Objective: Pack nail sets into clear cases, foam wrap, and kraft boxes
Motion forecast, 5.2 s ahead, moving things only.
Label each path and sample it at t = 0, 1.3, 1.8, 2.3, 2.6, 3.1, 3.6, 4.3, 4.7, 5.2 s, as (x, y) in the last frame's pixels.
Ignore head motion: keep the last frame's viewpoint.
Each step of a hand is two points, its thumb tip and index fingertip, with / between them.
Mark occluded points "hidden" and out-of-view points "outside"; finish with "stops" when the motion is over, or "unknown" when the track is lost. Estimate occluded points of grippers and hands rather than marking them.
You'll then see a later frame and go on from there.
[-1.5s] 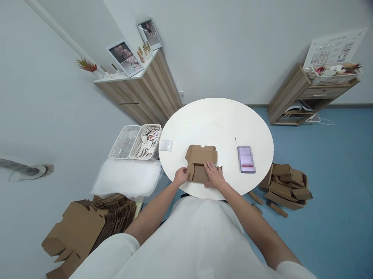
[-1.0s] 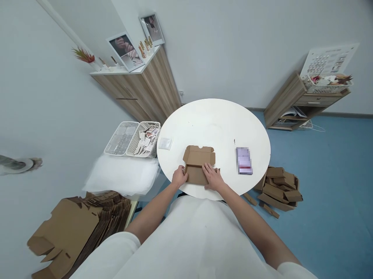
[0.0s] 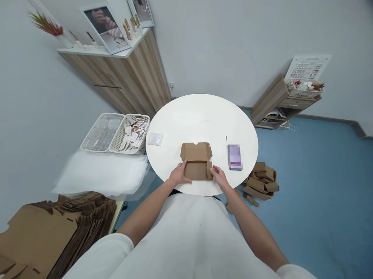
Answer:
kraft cardboard mailer box: (196, 163) (199, 163) (200, 159) (206, 150) stops
white foam-wrapped nail case: (155, 139) (155, 139) (155, 139) (155, 139) (155, 139) (155, 139) (156, 140) (187, 154) (204, 157) (200, 161)
left hand: (192, 183)/(187, 160) (190, 176)/(183, 170) (192, 176)/(186, 167) (199, 170)/(191, 160) (195, 175)/(189, 162) (153, 150)/(150, 144) (157, 147)/(154, 141) (182, 156)/(182, 154) (203, 163)/(200, 157) (199, 162)/(195, 154)
right hand: (211, 169)/(213, 166) (214, 176)/(214, 172) (211, 173)/(213, 167) (214, 167)/(220, 163) (212, 171)/(222, 168) (171, 162)/(175, 159) (157, 145)/(162, 141) (193, 160)/(194, 156) (208, 163)/(208, 155) (214, 163)/(217, 156)

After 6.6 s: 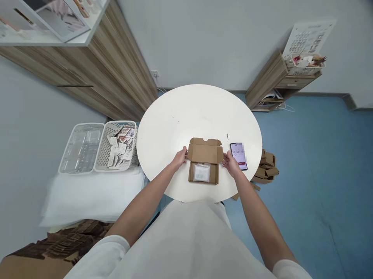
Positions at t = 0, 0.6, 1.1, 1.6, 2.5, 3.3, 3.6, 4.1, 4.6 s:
kraft cardboard mailer box: (205, 161) (205, 158) (201, 173) (199, 177) stops
left hand: (185, 146)/(190, 152) (183, 148)/(192, 147) (181, 169)/(190, 167) (188, 186)/(187, 174) (187, 184)/(185, 171) (185, 180)/(186, 168) (184, 178)/(186, 169) (182, 174)/(185, 171) (182, 178)/(185, 172)
right hand: (228, 151)/(220, 154) (228, 152)/(220, 148) (222, 177)/(215, 170) (207, 193)/(211, 180) (212, 189)/(216, 176) (214, 183)/(213, 177) stops

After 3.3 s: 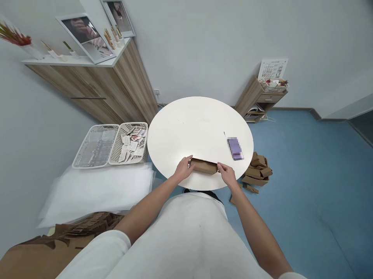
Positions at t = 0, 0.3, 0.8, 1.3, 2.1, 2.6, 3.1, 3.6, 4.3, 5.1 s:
kraft cardboard mailer box: (203, 167) (204, 167) (206, 167) (207, 168) (207, 169) (213, 180) (199, 184) (203, 182) (231, 192) (252, 168)
left hand: (194, 165)/(193, 156) (194, 162)/(194, 157) (192, 159)/(193, 159) (191, 163)/(193, 160) (193, 163)/(191, 161) (195, 176)/(193, 167) (199, 176)/(194, 168) (228, 175)/(220, 168) (273, 177)/(265, 175) (282, 185)/(269, 180)
right hand: (219, 165)/(217, 163) (218, 165)/(217, 163) (219, 165)/(217, 163) (218, 166)/(217, 163) (215, 168)/(217, 164) (217, 175)/(219, 171) (217, 183)/(221, 176) (245, 181)/(244, 177) (285, 192)/(283, 191) (293, 188)/(295, 188)

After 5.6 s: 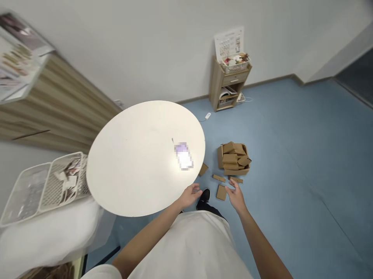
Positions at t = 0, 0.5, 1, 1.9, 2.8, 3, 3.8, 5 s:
card of pink press-on nails: hidden hidden hidden hidden hidden (59, 203) (41, 203) (121, 199)
left hand: (201, 192)/(198, 186) (141, 213)/(145, 202) (91, 251)/(98, 237) (39, 234)/(46, 223) (53, 210)/(60, 196) (53, 209)/(59, 196) (38, 210)/(40, 203) (111, 201)/(116, 195)
right hand: (225, 186)/(230, 179) (162, 206)/(166, 197) (104, 229)/(111, 219) (73, 211)/(80, 206) (54, 210)/(55, 205) (54, 208)/(62, 202) (42, 207)/(49, 200) (124, 200)/(129, 199)

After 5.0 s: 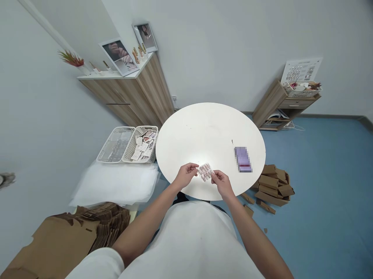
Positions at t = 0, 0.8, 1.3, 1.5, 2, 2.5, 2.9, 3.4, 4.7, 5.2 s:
card of pink press-on nails: (205, 172) (207, 176) (209, 170) (208, 171) (212, 173) (207, 175) (198, 174) (175, 165) (166, 157) (166, 154)
left hand: (198, 170)/(199, 168) (204, 173)/(204, 172) (206, 174)/(205, 172) (206, 173)/(206, 171) (205, 172)/(205, 167) (202, 171)/(202, 168) (193, 169)/(192, 166) (172, 172)/(172, 163) (164, 169)/(165, 161) (164, 166)/(164, 157)
right hand: (212, 174)/(210, 176) (214, 171)/(213, 166) (217, 172)/(217, 169) (216, 174)/(216, 170) (217, 172)/(217, 172) (213, 183)/(216, 170) (203, 181)/(202, 172) (178, 171)/(180, 164) (167, 168)/(167, 162) (167, 166)/(167, 160)

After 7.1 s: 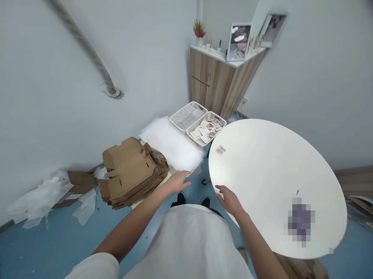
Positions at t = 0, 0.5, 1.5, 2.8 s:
clear plastic case: hidden hidden (178, 119) (191, 166)
left hand: (191, 183)/(192, 173) (170, 168)/(173, 157) (174, 122)/(174, 117) (189, 159)/(192, 160)
right hand: (218, 194)/(214, 186) (193, 170)/(191, 164) (180, 119)/(183, 120) (196, 160)/(197, 157)

